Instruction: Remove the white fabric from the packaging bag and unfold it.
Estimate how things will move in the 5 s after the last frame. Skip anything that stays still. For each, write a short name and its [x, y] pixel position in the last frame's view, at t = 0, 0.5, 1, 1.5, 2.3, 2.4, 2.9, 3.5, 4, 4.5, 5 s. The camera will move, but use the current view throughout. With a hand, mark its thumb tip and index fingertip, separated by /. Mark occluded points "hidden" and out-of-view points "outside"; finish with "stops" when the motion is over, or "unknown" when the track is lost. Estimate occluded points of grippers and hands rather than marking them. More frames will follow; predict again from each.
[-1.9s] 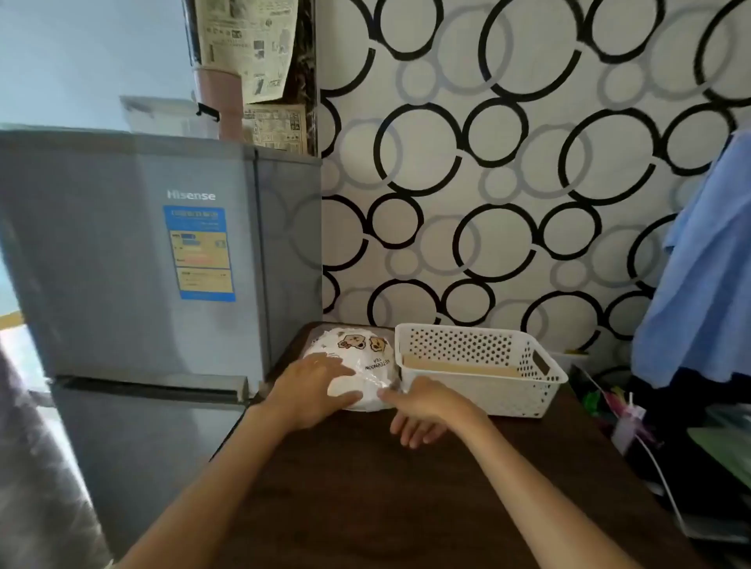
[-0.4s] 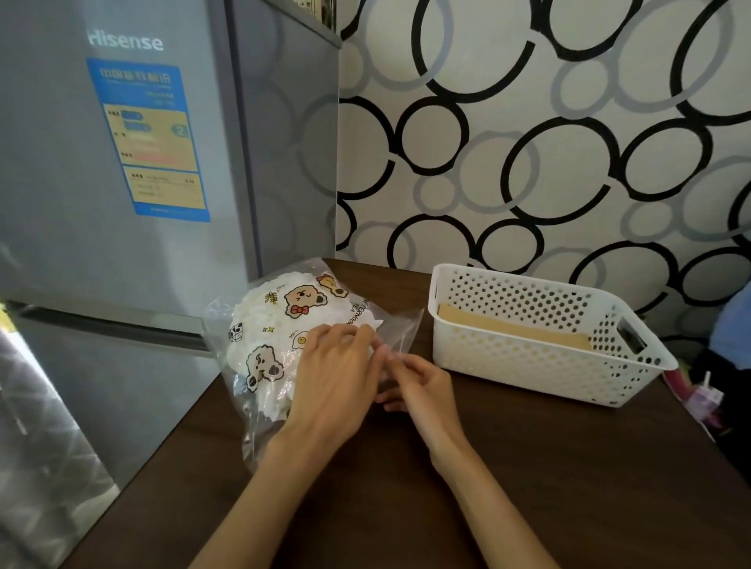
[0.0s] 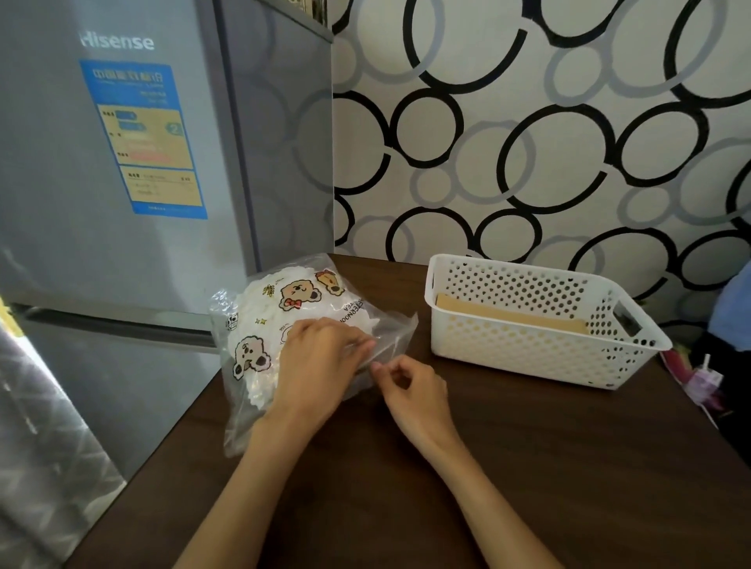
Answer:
clear bear-print bag of gloves: [296, 338] [287, 331] [299, 324] [331, 315] [338, 329] [334, 328] [334, 323] [334, 314] [338, 318] [334, 313] [334, 313]
white fabric glove: hidden hidden hidden hidden hidden hidden [344, 347] [367, 381] [393, 368] [424, 366] [447, 266]
left hand: [374, 333]/[375, 338] [359, 317]/[352, 330] [319, 378]/[316, 378] [320, 329]/[322, 323] [318, 323]/[315, 304] [329, 357]/[315, 325] [278, 319]/[315, 289] [363, 381]/[340, 326] [352, 382]/[340, 335] [363, 320]/[370, 303] [436, 231]/[436, 234]
right hand: [369, 361]/[371, 384] [360, 377]/[382, 373] [344, 406]/[349, 365] [348, 402]/[322, 372] [365, 381]/[351, 338] [370, 379]/[358, 339] [363, 396]/[354, 381] [382, 401]/[378, 396] [412, 369]/[404, 356] [440, 308]/[440, 303] [472, 263]/[484, 251]

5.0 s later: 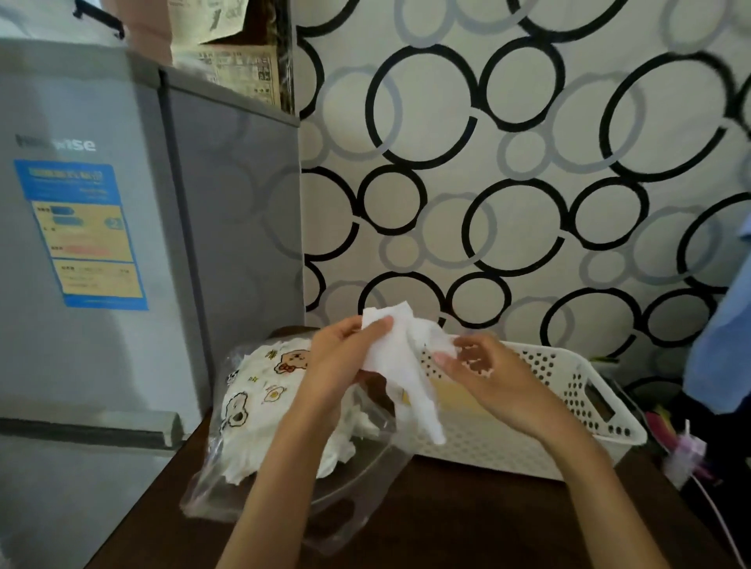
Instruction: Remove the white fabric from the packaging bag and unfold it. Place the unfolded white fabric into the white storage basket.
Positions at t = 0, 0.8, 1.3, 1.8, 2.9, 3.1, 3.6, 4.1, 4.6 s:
clear bear-print bag of gloves: [282, 422] [282, 422] [282, 422] [282, 422] [282, 422] [282, 422] [282, 422] [282, 422] [302, 419]
white fabric glove: [405, 358] [452, 358] [470, 381] [484, 371] [463, 366] [474, 404] [490, 419] [487, 409] [446, 409]
left hand: [391, 321]/[393, 322] [417, 323]/[414, 340] [444, 363]/[447, 355] [431, 343]/[451, 359] [433, 311]/[412, 327] [446, 361]/[434, 354] [474, 389]/[461, 362] [432, 428]/[448, 388] [333, 445]/[339, 393]
right hand: [430, 356]/[445, 336] [461, 356]/[459, 354] [476, 351]/[470, 342] [512, 301]/[497, 322] [513, 312]/[516, 352] [507, 392]/[508, 386] [546, 394]/[528, 349] [517, 446]/[499, 401] [419, 399]/[414, 392]

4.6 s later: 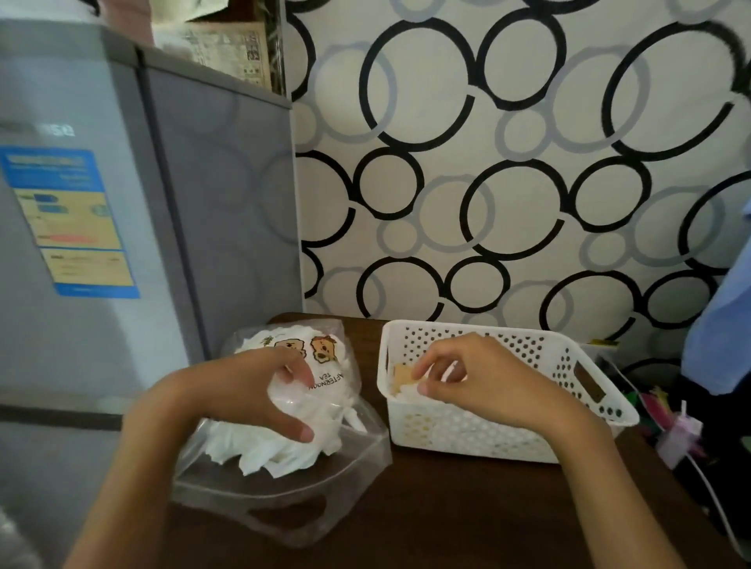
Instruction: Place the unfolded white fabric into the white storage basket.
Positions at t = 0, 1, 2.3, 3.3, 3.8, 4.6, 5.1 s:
clear bear-print bag of gloves: [293, 405] [292, 401] [269, 402] stops
white fabric glove: hidden [280, 428] [309, 401] [432, 389] [446, 435] [477, 362] [494, 341]
left hand: [323, 430]/[329, 380] [259, 415]/[311, 380] [275, 317]/[289, 332] [438, 354]/[432, 343] [455, 415]/[433, 403] [465, 340]/[467, 318] [425, 293]/[435, 295]
right hand: [409, 385]/[403, 378] [320, 402]/[320, 400] [363, 387]/[356, 374] [481, 345]/[471, 348] [485, 410]/[480, 414] [538, 294]/[524, 300] [562, 281]/[552, 292]

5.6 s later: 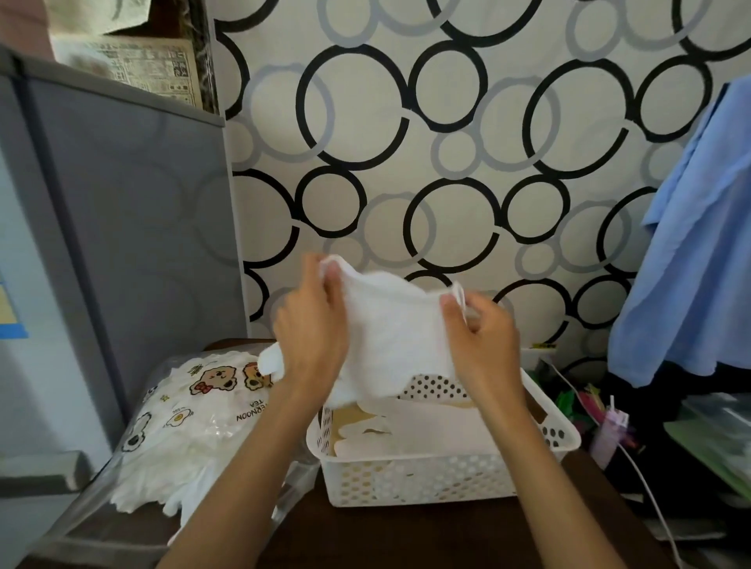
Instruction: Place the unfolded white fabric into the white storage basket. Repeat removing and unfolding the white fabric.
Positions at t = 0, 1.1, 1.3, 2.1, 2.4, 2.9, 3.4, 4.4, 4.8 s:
clear bear-print bag of gloves: [194, 440] [194, 440] [194, 440] [220, 444] [213, 441] [200, 441] [193, 440] stops
white fabric glove: [387, 334] [412, 424] [408, 424] [342, 467] stops
white fabric glove: hidden hidden hidden [209, 510] [193, 501] [197, 495] [275, 433] [309, 453] [363, 406]
left hand: [326, 259]/[327, 262] [371, 413]/[366, 396] [362, 370]/[369, 359] [247, 475]/[245, 437] [213, 425]/[210, 430] [188, 438]/[194, 432] [240, 427]/[261, 405] [312, 413]/[311, 400] [337, 375]/[357, 386]
right hand: [444, 289]/[434, 311] [453, 455]/[431, 408] [458, 455]/[432, 404] [348, 435]/[334, 407] [199, 504]/[176, 470] [223, 466]/[220, 465] [303, 393]/[292, 416] [355, 406]/[347, 388] [407, 298]/[401, 315]

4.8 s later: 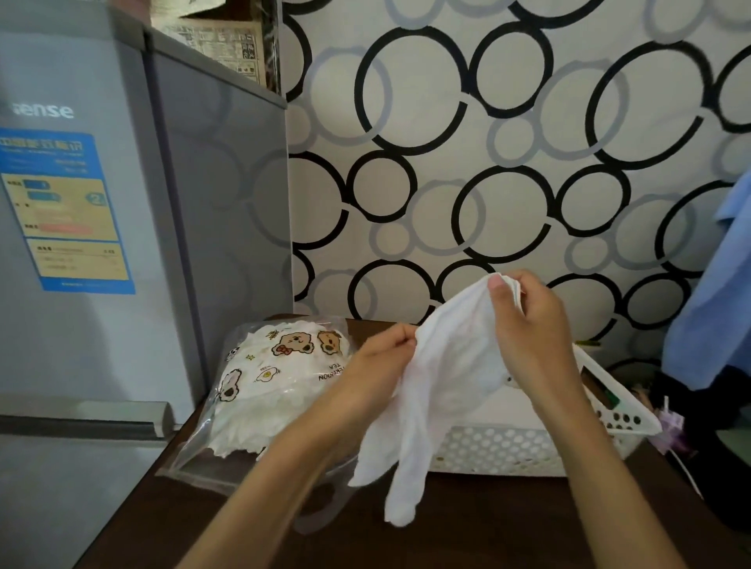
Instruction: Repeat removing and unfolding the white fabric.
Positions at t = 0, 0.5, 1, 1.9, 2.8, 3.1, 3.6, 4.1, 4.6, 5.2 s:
clear bear-print bag of gloves: [272, 397] [272, 397] [272, 397] [272, 397] [272, 397] [289, 397] [284, 394] [288, 394] [296, 395] [285, 402]
white fabric glove: [444, 375] [506, 309] [459, 268] [486, 398] [500, 402] stops
white fabric glove: hidden hidden hidden hidden hidden hidden hidden [318, 421] [315, 426] [378, 454]
left hand: [423, 344]/[443, 355] [449, 267]/[462, 287] [378, 213]/[405, 214] [477, 342]/[465, 327] [299, 427]/[306, 356] [296, 369]/[289, 372] [294, 375]/[283, 378] [299, 374]/[292, 371] [300, 393]/[287, 351] [312, 415]/[329, 344]
right hand: [495, 273]/[487, 289] [579, 211]/[571, 230] [531, 215]/[517, 231] [542, 359]/[551, 344] [356, 425]/[362, 367] [343, 373]/[343, 358] [300, 418]/[302, 415] [331, 403]/[321, 411] [340, 381]/[340, 392] [389, 347]/[387, 371]

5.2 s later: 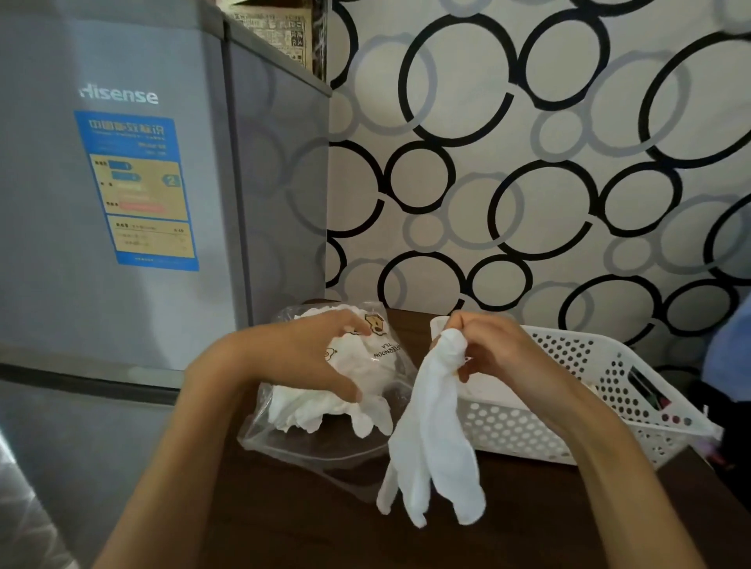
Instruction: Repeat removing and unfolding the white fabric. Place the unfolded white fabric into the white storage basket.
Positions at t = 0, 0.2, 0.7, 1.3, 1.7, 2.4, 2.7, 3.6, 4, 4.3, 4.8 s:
white fabric glove: [434, 434] [420, 414] [429, 365] [473, 398] [546, 404] [491, 261] [481, 325] [523, 391] [527, 406] [524, 403] [495, 401]
left hand: [366, 394]/[379, 329] [438, 375]/[448, 339] [406, 329]/[416, 338] [498, 379]/[483, 336] [505, 346]/[508, 361] [424, 204]/[446, 222] [479, 272]/[478, 294] [522, 371]/[529, 352] [484, 429]/[511, 392] [502, 421]/[504, 376] [363, 410]/[368, 363]
right hand: [444, 334]/[445, 356] [429, 315]/[419, 341] [487, 331]/[475, 332] [507, 354]/[496, 335] [615, 321]/[579, 335] [554, 243]/[551, 223] [565, 327]/[557, 309] [579, 363]/[576, 345] [577, 442]/[536, 399] [561, 439]/[526, 394] [470, 370]/[456, 348]

